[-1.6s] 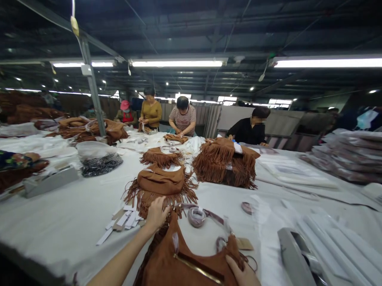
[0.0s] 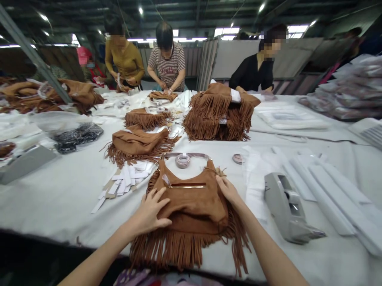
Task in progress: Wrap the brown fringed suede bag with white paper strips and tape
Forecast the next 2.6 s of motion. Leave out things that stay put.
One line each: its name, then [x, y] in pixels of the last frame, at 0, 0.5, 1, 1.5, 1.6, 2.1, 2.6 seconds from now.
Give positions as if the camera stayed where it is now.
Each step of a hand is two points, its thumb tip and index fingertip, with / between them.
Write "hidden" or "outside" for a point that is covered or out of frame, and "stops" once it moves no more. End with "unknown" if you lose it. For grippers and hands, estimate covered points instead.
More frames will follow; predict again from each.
brown fringed suede bag: [188, 205] [187, 204] [194, 193] [193, 189] stops
left hand: [167, 217]/[170, 200] [162, 206]/[167, 200] [176, 188]/[176, 187] [176, 219]/[185, 212] [180, 231]/[189, 219] [186, 225]/[187, 224] [183, 218]/[183, 222]
right hand: [218, 175]/[215, 179] [231, 194]/[229, 192] [212, 238]/[210, 224] [201, 233]/[189, 219] [201, 231]/[190, 221] [202, 231]/[195, 228] [195, 219]/[196, 220]

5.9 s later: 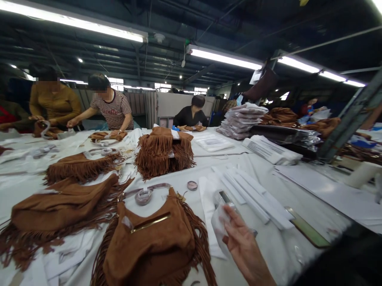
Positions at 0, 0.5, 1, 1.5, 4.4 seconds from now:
translucent white paper strip: [222, 221] [227, 282] outside outside hidden

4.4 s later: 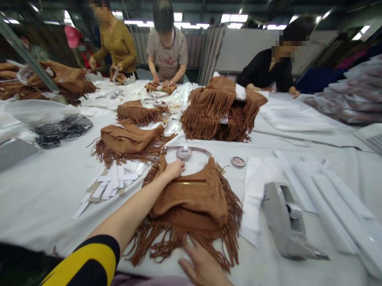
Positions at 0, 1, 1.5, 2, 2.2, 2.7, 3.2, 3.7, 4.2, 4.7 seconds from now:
brown fringed suede bag: [190, 200] [191, 203] [183, 183] [191, 200] [187, 208] [184, 211] [184, 219] [181, 222] [185, 204] [184, 203]
translucent white paper strip: hidden [186, 274] [184, 263] [182, 254] [186, 264] [187, 248] [187, 248] [187, 248] [187, 248] hidden
left hand: [184, 169]/[183, 169] [184, 166]/[183, 166] [185, 166]/[183, 167] [185, 164]/[185, 164] [184, 173]/[184, 170] [162, 251]/[164, 248] [141, 253]/[149, 249] [162, 251]/[164, 235] [180, 210]/[180, 207] [184, 198]/[172, 200]

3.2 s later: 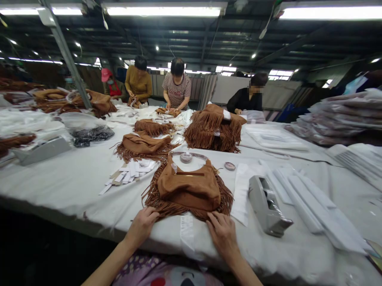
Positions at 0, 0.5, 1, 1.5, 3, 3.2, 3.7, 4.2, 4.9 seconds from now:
left hand: [156, 215]/[160, 215] [172, 210]/[176, 196] [185, 187]/[185, 185] [189, 177]/[179, 180] [181, 188]/[181, 185] [181, 188]/[181, 184] [181, 186]/[181, 184] [180, 187]/[180, 184] [182, 183]/[181, 183]
right hand: [210, 219]/[207, 213] [201, 195]/[201, 185] [197, 185]/[199, 187] [194, 180]/[194, 181] [176, 198]/[179, 185] [175, 197]/[180, 188] [175, 199]/[176, 187] [172, 183]/[178, 187] [174, 198]/[173, 193]

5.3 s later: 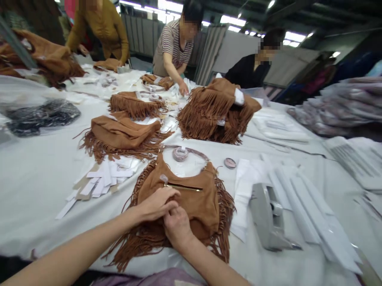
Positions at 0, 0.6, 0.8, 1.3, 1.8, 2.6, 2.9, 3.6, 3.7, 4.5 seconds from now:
left hand: [177, 207]/[179, 199] [180, 232]/[185, 212] [186, 233]/[186, 213] [190, 210]/[181, 216] [186, 206]/[178, 212] [181, 206]/[177, 203] [181, 203]/[176, 202] stops
right hand: [166, 217]/[163, 210] [200, 220]/[202, 219] [200, 210]/[201, 217] [187, 224]/[191, 212] [176, 232]/[185, 218] [164, 245]/[171, 219] [161, 244]/[172, 231] [151, 242]/[159, 224] [152, 242]/[158, 225] [157, 235]/[160, 221]

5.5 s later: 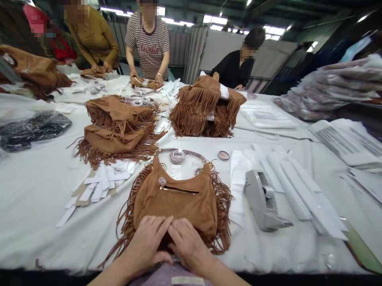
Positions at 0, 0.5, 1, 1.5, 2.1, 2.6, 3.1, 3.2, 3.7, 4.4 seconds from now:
brown fringed suede bag: [176, 207] [175, 208] [179, 214] [183, 213] [182, 211] [180, 208] [181, 209] [182, 208] [180, 207] [178, 209]
left hand: [172, 256]/[172, 217] [169, 236]/[168, 231] [178, 238]/[177, 233] [217, 217]/[203, 221] [207, 214]/[201, 218] [208, 212]/[201, 218] [209, 211]/[200, 219] [209, 211]/[201, 220] [209, 211]/[201, 217] [206, 221]/[208, 215]
right hand: [172, 241]/[167, 225] [202, 227]/[201, 232] [208, 234]/[200, 231] [223, 247]/[215, 239] [212, 218]/[216, 227] [210, 218]/[212, 218] [212, 215]/[214, 220] [212, 214]/[214, 221] [210, 214]/[213, 217] [220, 214]/[223, 223]

